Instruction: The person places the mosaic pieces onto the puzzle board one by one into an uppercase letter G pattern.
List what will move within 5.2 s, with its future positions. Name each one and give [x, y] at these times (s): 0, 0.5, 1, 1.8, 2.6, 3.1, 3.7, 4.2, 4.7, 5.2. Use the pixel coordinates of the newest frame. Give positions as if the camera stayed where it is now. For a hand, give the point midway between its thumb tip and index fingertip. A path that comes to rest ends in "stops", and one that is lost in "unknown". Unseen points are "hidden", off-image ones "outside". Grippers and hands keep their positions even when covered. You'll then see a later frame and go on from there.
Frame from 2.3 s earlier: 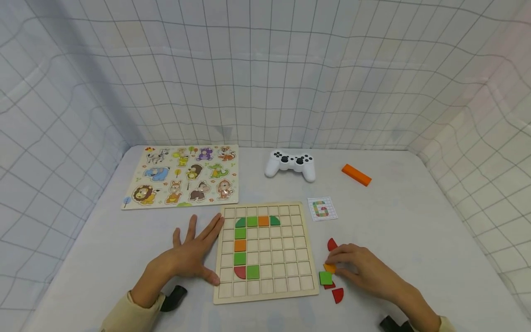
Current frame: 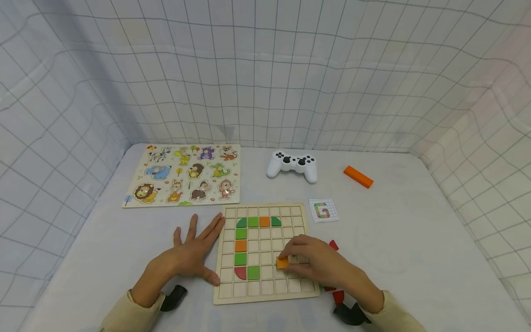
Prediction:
orange square mosaic tile: [282, 264] [270, 272] stops
red quarter-circle mosaic tile: [334, 245] [334, 245] [334, 245] hidden [333, 246] [338, 244] [324, 241] [308, 247] [293, 260] [280, 270]
right hand: [273, 267] [260, 274] [258, 276] [292, 262] [321, 247] [323, 248] [315, 243] [299, 249] [282, 260] [272, 268]

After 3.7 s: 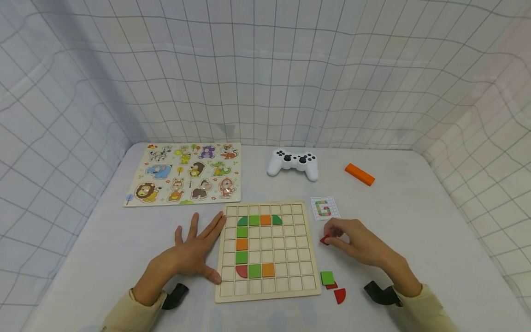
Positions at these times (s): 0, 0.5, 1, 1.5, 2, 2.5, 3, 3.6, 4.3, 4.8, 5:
red quarter-circle mosaic tile: [325, 240] [309, 245] [294, 258] [282, 268] stops
green square mosaic tile: [327, 278] [327, 278] [327, 278] [327, 278] [327, 278] [327, 278] [327, 278] [327, 278] [328, 276] [325, 269] [320, 264]
right hand: [316, 241] [300, 247] [283, 258] [273, 266] [271, 270] [270, 270] [280, 265] [309, 269] [315, 279] [312, 273] [307, 267]

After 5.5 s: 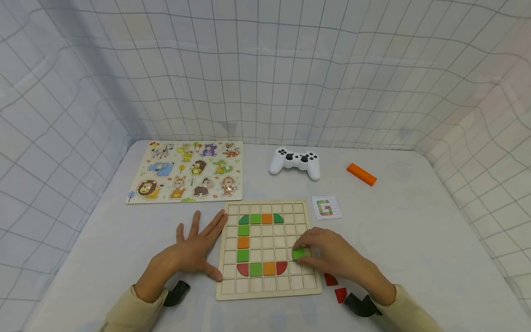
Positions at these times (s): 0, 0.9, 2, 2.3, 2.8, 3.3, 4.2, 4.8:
green square mosaic tile: [299, 254] [282, 253] stops
red quarter-circle mosaic tile: [331, 279] [331, 279] [331, 279] [331, 279] [329, 279] [329, 273] [315, 253] [292, 239]
right hand: [287, 256] [270, 257] [303, 261] [315, 269] [317, 275] [318, 273] [304, 251] [281, 238]

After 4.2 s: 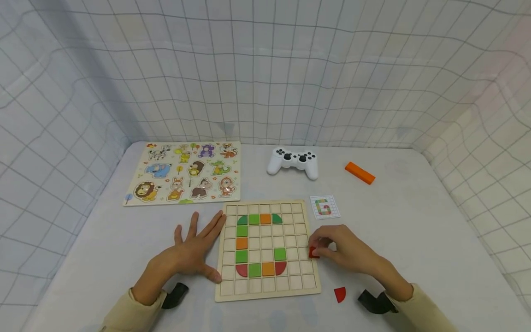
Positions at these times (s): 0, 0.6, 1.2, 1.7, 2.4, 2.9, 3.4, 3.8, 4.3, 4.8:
red quarter-circle mosaic tile: [314, 253] [290, 240] [278, 241] stops
red quarter-circle mosaic tile: [340, 294] [340, 294] [340, 294] [340, 294] [340, 294] [340, 294] [340, 294] [338, 290] [321, 260] [298, 246]
right hand: [303, 251] [279, 238] [267, 239] [267, 241] [280, 247] [312, 281] [327, 298] [324, 293] [308, 260] [288, 246]

